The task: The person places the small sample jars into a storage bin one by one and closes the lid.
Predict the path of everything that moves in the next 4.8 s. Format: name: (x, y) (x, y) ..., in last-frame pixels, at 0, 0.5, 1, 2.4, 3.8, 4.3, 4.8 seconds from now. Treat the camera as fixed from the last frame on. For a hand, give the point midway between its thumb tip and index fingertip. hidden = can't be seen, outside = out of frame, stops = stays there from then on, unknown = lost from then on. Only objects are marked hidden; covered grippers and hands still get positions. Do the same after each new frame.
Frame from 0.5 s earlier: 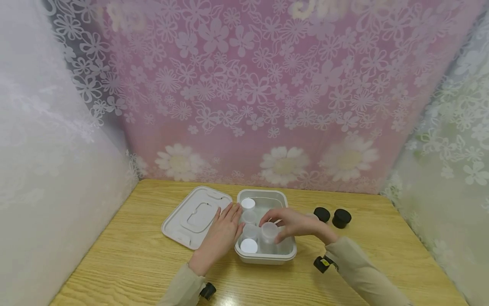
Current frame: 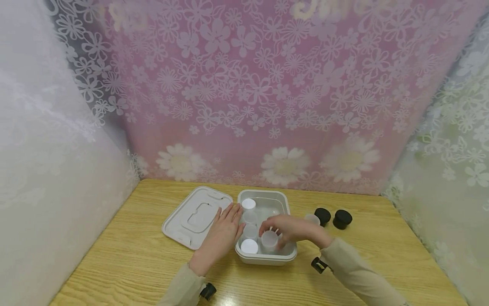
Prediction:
small clear plastic jar: (312, 220) (312, 220) (312, 220) (312, 220) (306, 225) (307, 219) (300, 205)
right hand: (273, 242) (276, 248) (276, 248) (318, 202) (309, 224) (311, 216) (305, 203)

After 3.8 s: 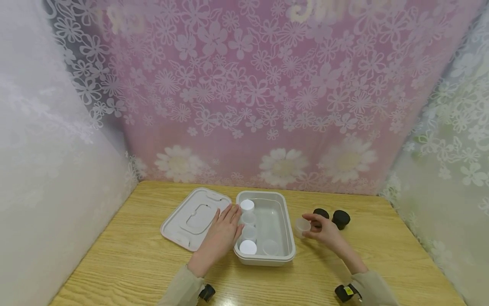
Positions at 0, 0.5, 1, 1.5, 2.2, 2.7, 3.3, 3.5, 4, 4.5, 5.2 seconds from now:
small clear plastic jar: (303, 225) (305, 219) (298, 206) (278, 211) (269, 229) stops
right hand: (307, 224) (309, 216) (303, 203) (282, 210) (274, 229) (274, 232) (281, 209) (286, 207) (314, 205) (343, 205) (347, 214)

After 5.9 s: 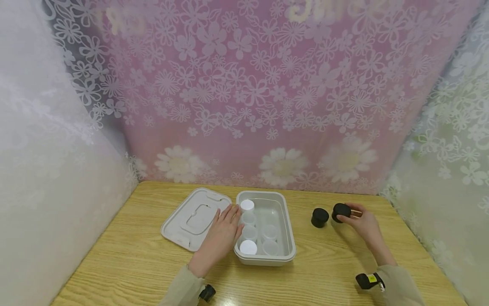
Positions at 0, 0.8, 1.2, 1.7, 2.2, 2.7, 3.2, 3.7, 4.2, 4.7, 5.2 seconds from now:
small black jar: (341, 212) (331, 201) (318, 198) (300, 199) (283, 201) (270, 211) (268, 216) (267, 219) stops
right hand: (346, 209) (336, 198) (323, 195) (305, 195) (287, 199) (275, 209) (273, 213) (274, 218) (273, 212) (286, 198) (307, 194)

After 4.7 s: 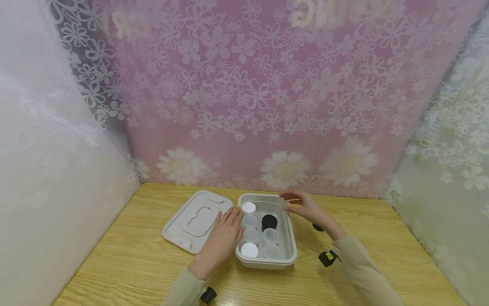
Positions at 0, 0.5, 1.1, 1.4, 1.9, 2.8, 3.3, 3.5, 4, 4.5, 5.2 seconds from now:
small black jar: (319, 225) (319, 225) (319, 225) (319, 225) (322, 220) (317, 209) (309, 200) (302, 198) (287, 196) (276, 200) (270, 205)
right hand: (287, 201) (309, 197) (324, 204) (326, 208) (326, 216) (321, 206) (313, 197) (307, 195) (291, 194) (281, 198) (276, 205)

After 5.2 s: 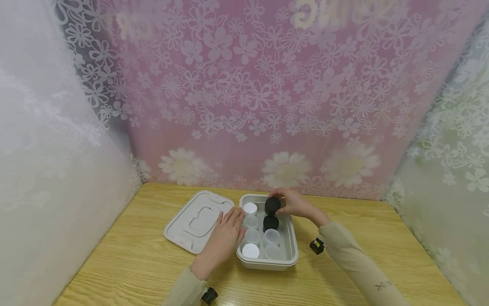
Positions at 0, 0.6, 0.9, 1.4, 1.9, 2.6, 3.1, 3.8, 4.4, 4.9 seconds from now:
right hand: (277, 206) (277, 207) (276, 207) (276, 207) (276, 210) (277, 206) (283, 196) (251, 205) (215, 227) (219, 238)

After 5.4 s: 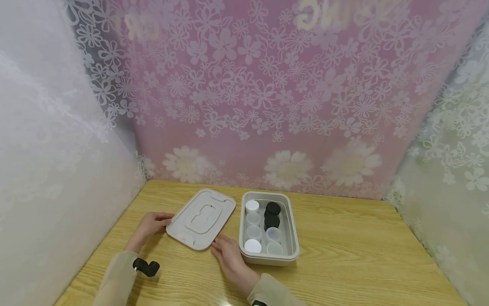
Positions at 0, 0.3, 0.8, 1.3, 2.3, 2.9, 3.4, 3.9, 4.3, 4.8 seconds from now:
white plastic bin lid: (201, 219) (198, 219) (192, 217) (195, 209) (223, 197) (243, 196) (254, 194) (261, 188) (266, 184) (269, 178)
left hand: (178, 218) (174, 219) (167, 218) (168, 211) (194, 202) (216, 203) (227, 201) (234, 197) (238, 194) (241, 192)
right hand: (223, 236) (220, 234) (218, 229) (225, 221) (258, 205) (280, 194) (289, 190) (293, 188) (298, 183) (302, 179)

